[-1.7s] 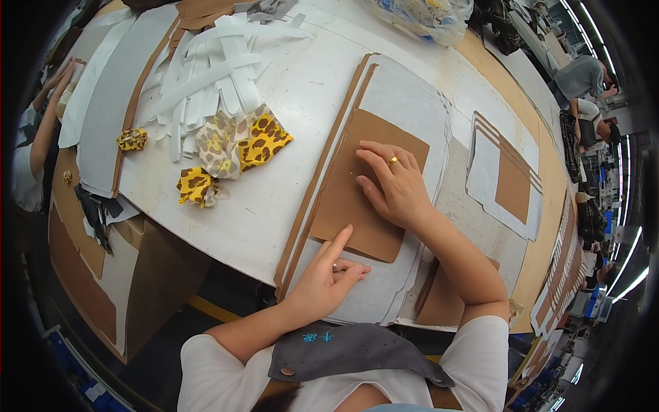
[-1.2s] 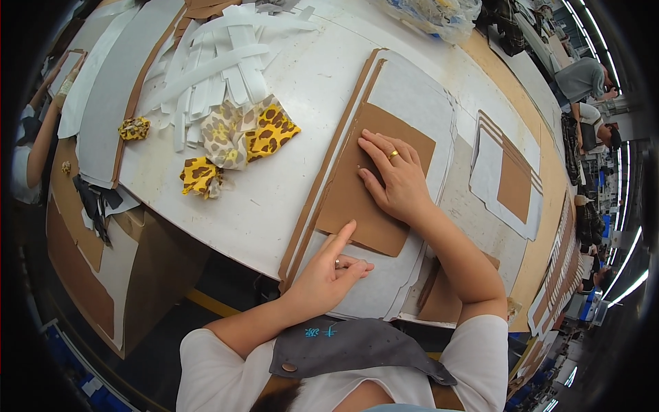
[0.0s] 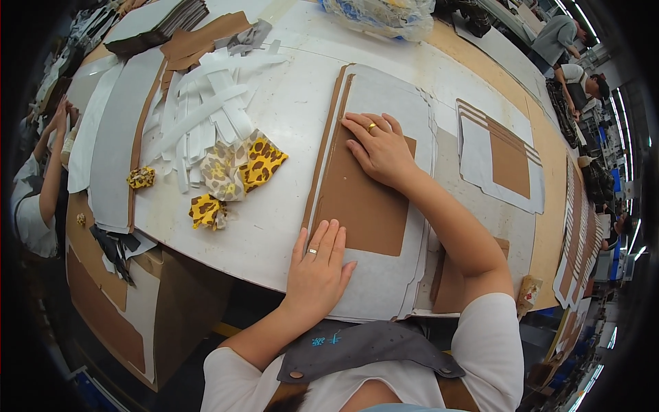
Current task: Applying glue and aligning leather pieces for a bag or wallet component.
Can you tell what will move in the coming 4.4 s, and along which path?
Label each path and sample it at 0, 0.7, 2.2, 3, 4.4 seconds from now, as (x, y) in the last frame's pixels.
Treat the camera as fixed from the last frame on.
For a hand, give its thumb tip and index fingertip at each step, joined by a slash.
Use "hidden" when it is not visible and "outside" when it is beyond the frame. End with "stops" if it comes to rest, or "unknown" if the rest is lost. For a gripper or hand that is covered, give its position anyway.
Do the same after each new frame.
plastic glue bottle: (529, 291) (529, 291) (566, 231) (546, 194) (457, 141)
right hand: (351, 144)/(348, 123) (501, 175)/(509, 161) (579, 229)/(559, 211) (559, 196)/(532, 183) (478, 134)/(451, 136)

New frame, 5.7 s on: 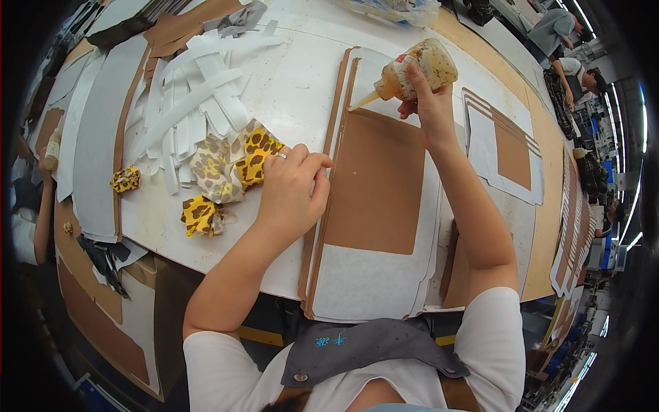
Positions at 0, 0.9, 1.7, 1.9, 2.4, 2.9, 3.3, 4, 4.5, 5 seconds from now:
plastic glue bottle: (415, 72) (407, 70) (417, 70) (417, 73) (411, 90) (403, 118) (393, 150) (398, 169) (408, 128) (415, 102)
right hand: (410, 63)/(411, 66) (391, 73)/(410, 59) (412, 60)/(412, 63) (411, 62)/(411, 65) (408, 78)/(407, 79) (399, 111)/(400, 106) (388, 147)/(391, 139) (381, 189)/(391, 150) (393, 133)/(404, 112) (388, 112)/(410, 86)

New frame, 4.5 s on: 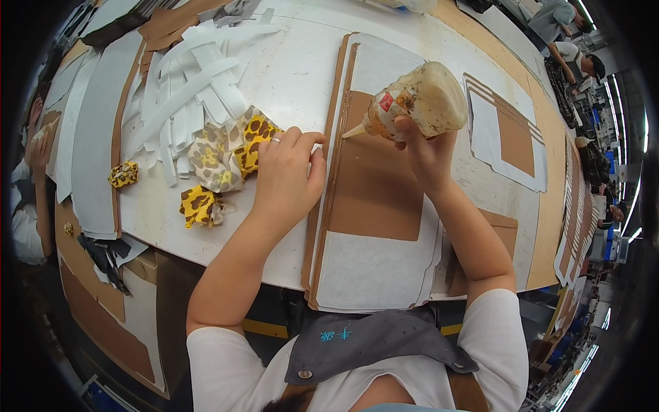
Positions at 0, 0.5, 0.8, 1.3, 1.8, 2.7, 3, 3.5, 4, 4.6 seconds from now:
plastic glue bottle: (413, 105) (415, 83) (434, 92) (499, 90) (489, 111) (531, 150) (551, 214) (541, 249) (549, 259) (549, 259)
left hand: (316, 154)/(322, 144) (315, 152)/(322, 139) (311, 145)/(316, 132) (306, 135)/(308, 123) (303, 134)/(306, 120) (294, 124)/(296, 111) (356, 190)/(362, 167) (367, 313)/(370, 312) (356, 289)/(366, 297) (349, 308)/(355, 311)
right hand: (396, 116)/(407, 95) (391, 94)/(412, 69) (454, 83)/(417, 88) (507, 95)/(485, 86) (499, 109)/(474, 102) (542, 144)/(516, 133) (545, 213)/(551, 204) (537, 244)/(550, 235) (511, 207)/(514, 193) (388, 77)/(390, 57)

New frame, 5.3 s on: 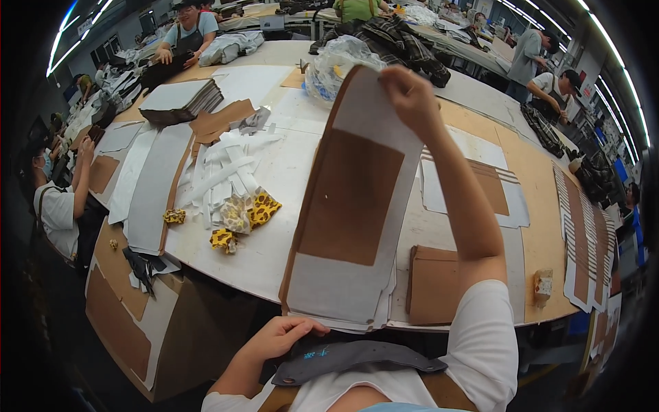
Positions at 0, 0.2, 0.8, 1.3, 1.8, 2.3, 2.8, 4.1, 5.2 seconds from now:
white panel with brown leather patch: (350, 198) (440, 152) (514, 163) (482, 206) (477, 205) (479, 204) (480, 199) stops
plastic glue bottle: (542, 286) (542, 286) (542, 286) (542, 286) (542, 286) (542, 286) (545, 282) (488, 229) (451, 243)
large yellow leopard-print cloth: (248, 210) (248, 210) (248, 210) (248, 210) (248, 210) (248, 210) (248, 210) (252, 211) (341, 233)
left hand: (312, 325)/(325, 329) (327, 293)/(338, 288) (388, 186)/(392, 187) (422, 197)/(419, 204) (421, 194)/(417, 201) (419, 190)/(414, 195) (395, 198)/(391, 191) (245, 228)/(229, 214) (310, 229)/(309, 228)
right hand: (389, 81)/(383, 74) (472, 3)/outside (580, 120)/(577, 115) (525, 202)/(525, 202) (520, 202)/(520, 202) (529, 206)/(533, 207) (533, 283)/(544, 283) (510, 233)/(492, 223) (454, 259)/(431, 234)

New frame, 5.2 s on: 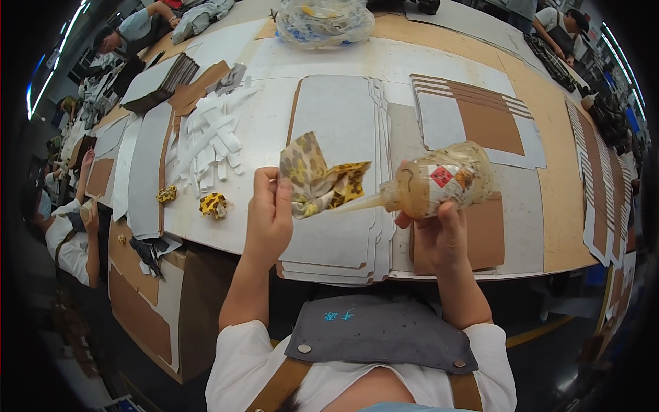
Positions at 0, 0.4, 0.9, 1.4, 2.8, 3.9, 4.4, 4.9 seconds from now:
plastic glue bottle: (437, 182) (438, 188) (446, 195) (457, 208) (506, 186) (517, 199) (523, 203) (515, 193)
large yellow leopard-print cloth: (319, 179) (349, 190) (367, 216) (381, 242) (212, 164) (209, 175) stops
plain white panel with brown edge: (329, 136) (329, 136) (329, 136) (329, 136) (329, 136) (328, 171) (323, 169) (338, 170)
left hand: (283, 180)/(284, 179) (311, 190)/(320, 190) (355, 214)/(366, 204) (368, 241)/(365, 246) (248, 185)/(234, 171) (366, 228)/(368, 217) (364, 215)/(366, 200) (382, 225)/(390, 217)
right hand: (453, 201)/(425, 170) (431, 205)/(426, 176) (440, 213)/(436, 181) (441, 238)/(451, 190) (521, 191)/(502, 182) (531, 204)/(514, 192) (536, 208)/(520, 196) (529, 197)/(510, 187)

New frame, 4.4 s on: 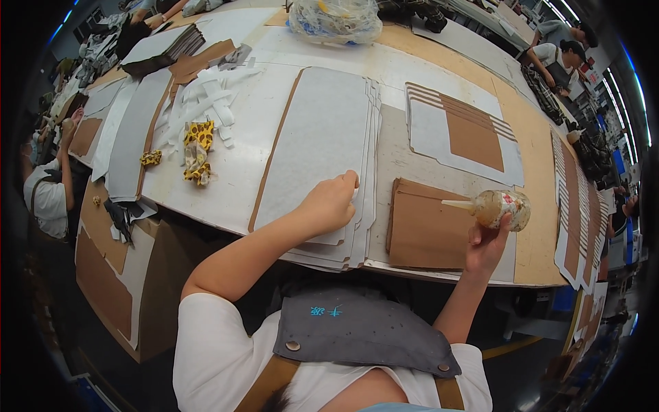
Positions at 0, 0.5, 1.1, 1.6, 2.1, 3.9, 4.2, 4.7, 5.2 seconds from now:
plastic glue bottle: (499, 210) (493, 200) (441, 107) (376, 54) (355, 53) (334, 47) (332, 54) (333, 66) (333, 82)
plain white panel with brown edge: (312, 152) (325, 157) (335, 159) stops
left hand: (346, 203)/(349, 188) (362, 215)/(370, 209) (315, 245)/(329, 236) (296, 152)/(294, 131) (287, 139)/(289, 127) (288, 146)/(287, 131) stops
right hand: (513, 216)/(497, 204) (506, 204)/(489, 194) (449, 106)/(434, 105) (380, 42)/(376, 56) (355, 40)/(355, 55) (325, 43)/(340, 44) (324, 48)/(336, 50) (326, 57)/(337, 64) (328, 72)/(336, 79)

